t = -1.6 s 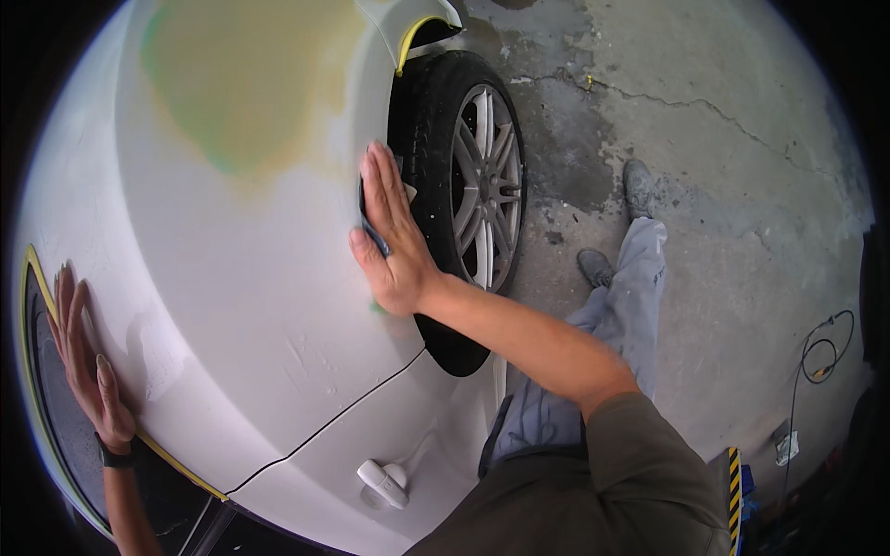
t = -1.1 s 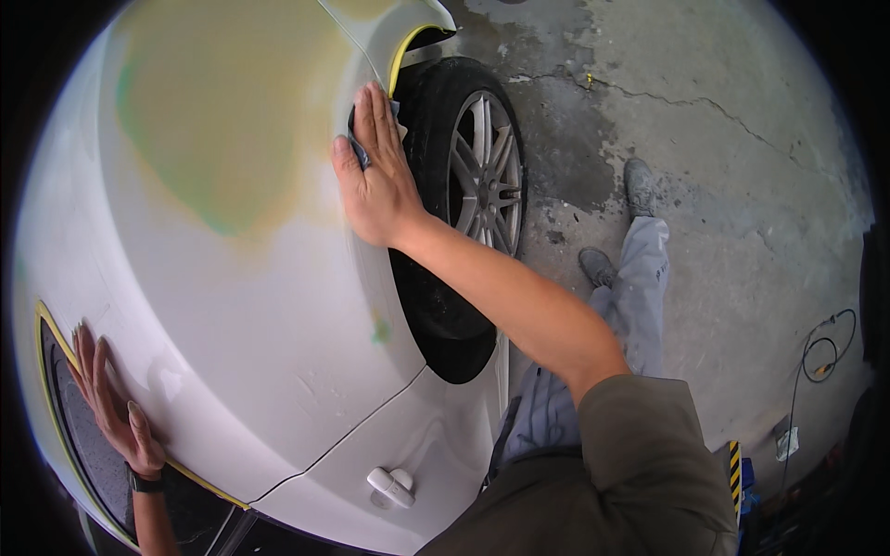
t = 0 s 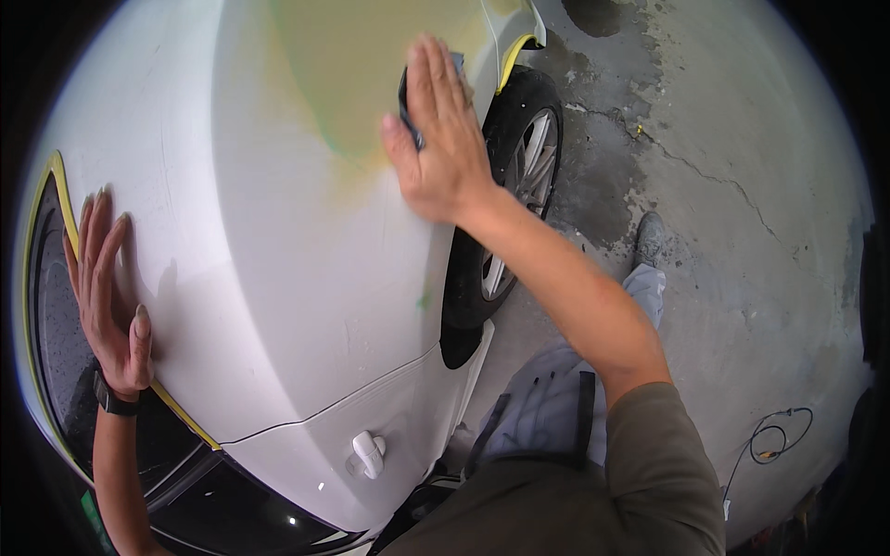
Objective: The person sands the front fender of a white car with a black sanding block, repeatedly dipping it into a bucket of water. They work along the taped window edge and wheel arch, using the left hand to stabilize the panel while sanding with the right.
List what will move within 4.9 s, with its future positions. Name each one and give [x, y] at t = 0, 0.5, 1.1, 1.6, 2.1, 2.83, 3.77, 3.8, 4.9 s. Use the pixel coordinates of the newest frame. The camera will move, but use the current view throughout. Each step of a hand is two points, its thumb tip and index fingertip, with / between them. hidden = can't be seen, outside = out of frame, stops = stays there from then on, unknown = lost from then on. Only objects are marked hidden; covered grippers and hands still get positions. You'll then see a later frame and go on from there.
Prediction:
black sanding block with sandpaper: [428, 97] [393, 98] [381, 241] [416, 99] [404, 231] outside outside outside outside
left hand: [150, 313]/[123, 222] [140, 295]/[118, 202] [142, 285]/[119, 198] [145, 295]/[119, 204] [157, 306]/[130, 216] [174, 345]/[139, 259] [180, 365]/[149, 289] [180, 366]/[148, 290] unknown
right hand: [378, 128]/[415, 54] [342, 154]/[375, 65] [314, 257]/[346, 160] [363, 183]/[408, 97] [350, 242]/[386, 151] outside [282, 4]/outside [299, 16]/outside outside

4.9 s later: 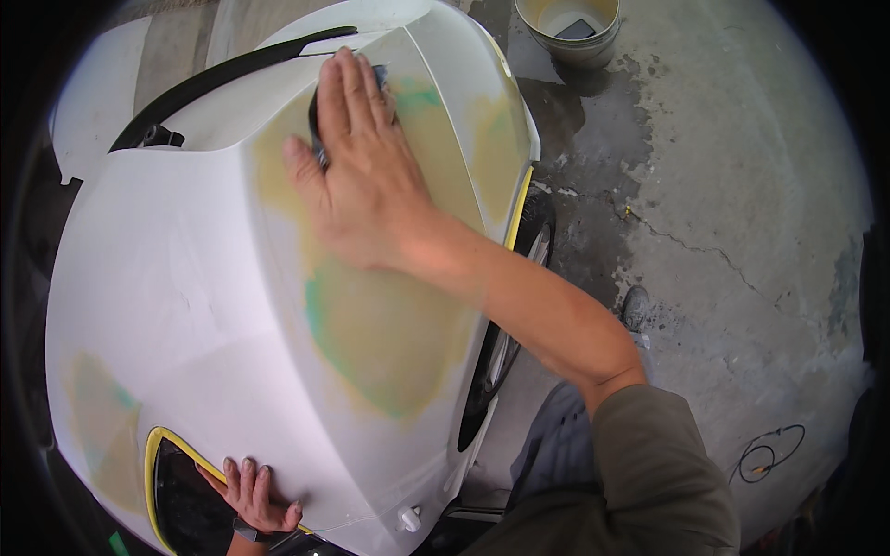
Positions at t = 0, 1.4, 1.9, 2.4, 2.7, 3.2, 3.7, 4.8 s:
black sanding block with sandpaper: [346, 114] [454, 183] [399, 47] [339, 82] [330, 78] [381, 42] [437, 131] [444, 44]
right hand: [289, 167]/[337, 73] [400, 160]/[436, 100] [355, 87]/[389, 35] [285, 134]/[321, 49] [294, 116]/[330, 38] [339, 94]/[385, 36] [403, 151]/[432, 95] [426, 53]/[433, 26]

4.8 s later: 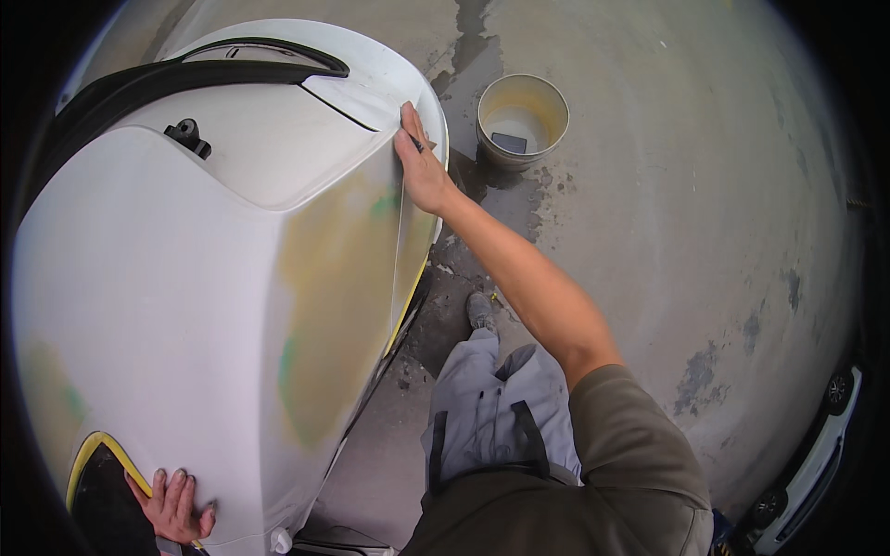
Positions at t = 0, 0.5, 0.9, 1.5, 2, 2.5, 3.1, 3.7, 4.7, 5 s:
black sanding block with sandpaper: [417, 139] [550, 146] [530, 139] [525, 138] [400, 108] [390, 169] [398, 258] [379, 254] [383, 319] [384, 328]
left hand: [200, 507]/[179, 477] [445, 320]/[415, 287] [430, 169]/[410, 141] [416, 263]/[389, 258] [477, 237]/[461, 222] [509, 254]/[490, 243] [512, 260]/[490, 253] [522, 250]/[500, 242] [537, 254]/[513, 246] [538, 253]/[513, 245]
right hand: [402, 144]/[416, 114] [542, 160]/[544, 153] [534, 148]/[532, 147] [526, 149]/[525, 150] [400, 111]/[389, 120] [385, 158]/[383, 177] [389, 252]/[385, 276] [376, 230]/[374, 262] [372, 325]/[377, 336] [372, 333]/[378, 346]

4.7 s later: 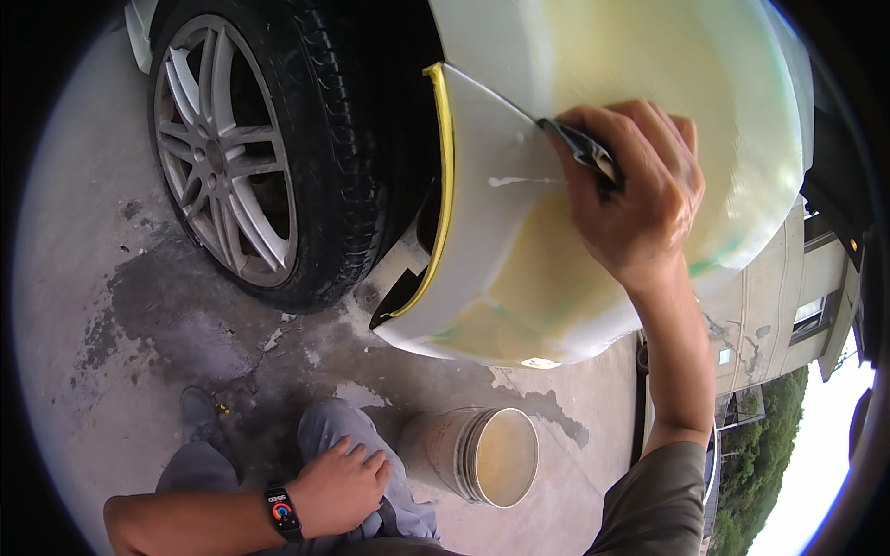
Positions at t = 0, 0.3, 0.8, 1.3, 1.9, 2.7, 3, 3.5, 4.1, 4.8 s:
black sanding block with sandpaper: [587, 150] [555, 136] [511, 73] [490, 56] [612, 167] [664, 261] [650, 377] [525, 431] [447, 453] [666, 314]
left hand: [373, 507]/[380, 465] [373, 507]/[381, 464] [366, 497]/[377, 466] [371, 509]/[381, 466] [376, 513]/[383, 471] [372, 496]/[381, 460] [404, 462]/[428, 425] [621, 307]/[673, 273] [509, 240]/[556, 157] [362, 501]/[351, 461]
right hand: [556, 124]/[558, 111] [539, 109]/[528, 91] [491, 71]/[501, 57] [504, 80]/[512, 66] [583, 149]/[585, 138] [670, 257]/[674, 249] [634, 371]/[647, 376] [433, 460]/[425, 457] [421, 461]/[416, 459] [646, 313]/[667, 271]

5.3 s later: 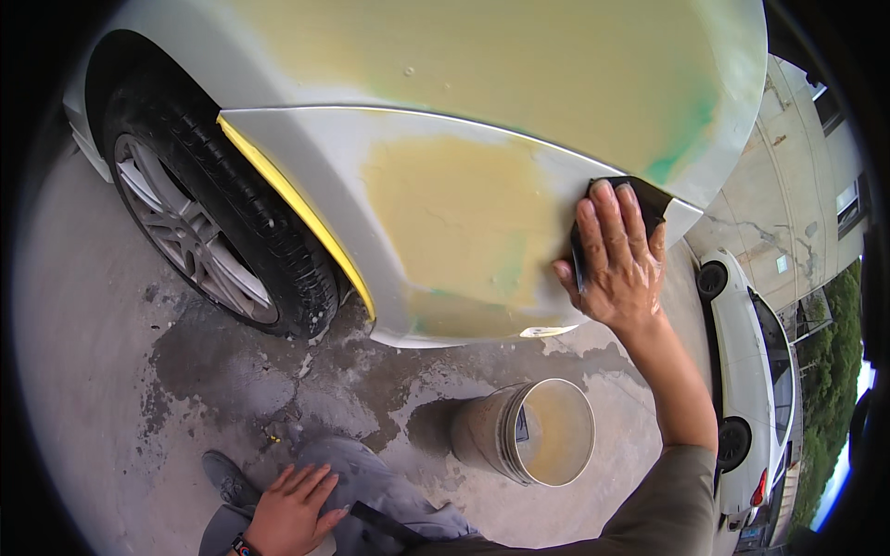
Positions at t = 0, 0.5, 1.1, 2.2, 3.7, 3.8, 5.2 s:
black sanding block with sandpaper: [615, 228] [414, 144] [394, 118] [607, 238] [314, 132] [302, 129] [366, 150]
left hand: [346, 511]/[335, 478] [372, 515]/[359, 474] [391, 526]/[378, 480] [385, 533]/[371, 486] outside/[378, 510] outside/[377, 510] [387, 538]/[371, 495]
right hand: [528, 239]/[533, 164] [400, 216]/[339, 137] [394, 180]/[308, 123] [600, 281]/[562, 216] [337, 111]/[295, 102] [347, 111]/[297, 103] [381, 140]/[352, 112]

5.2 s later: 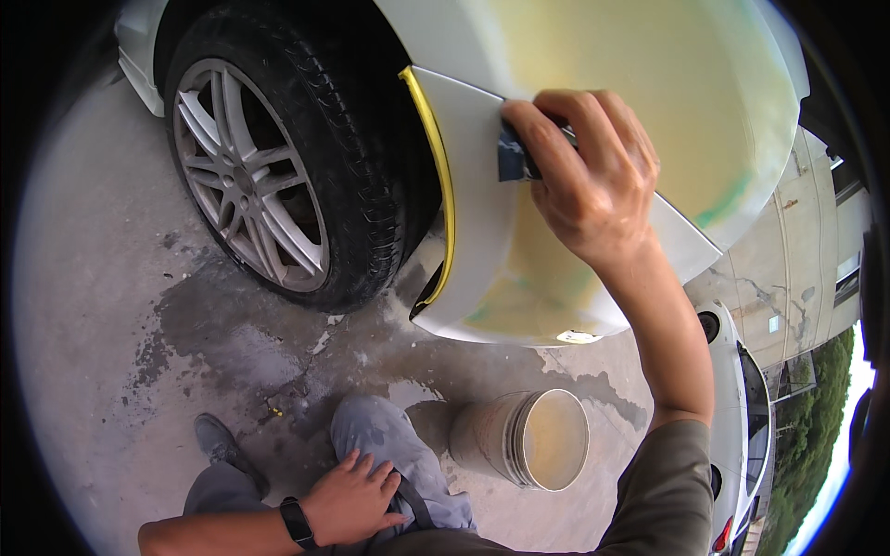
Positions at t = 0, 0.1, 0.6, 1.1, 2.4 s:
black sanding block with sandpaper: [523, 150] [501, 145] [483, 146] [623, 218] [703, 297]
left hand: [403, 520]/[389, 475] [402, 523]/[388, 479] [396, 513]/[386, 471] [386, 511]/[376, 471] [388, 484]/[383, 447]
right hand: [534, 147]/[523, 118] [531, 148]/[518, 115] [515, 150]/[513, 121] [620, 209]/[621, 170] [696, 305]/[704, 284]

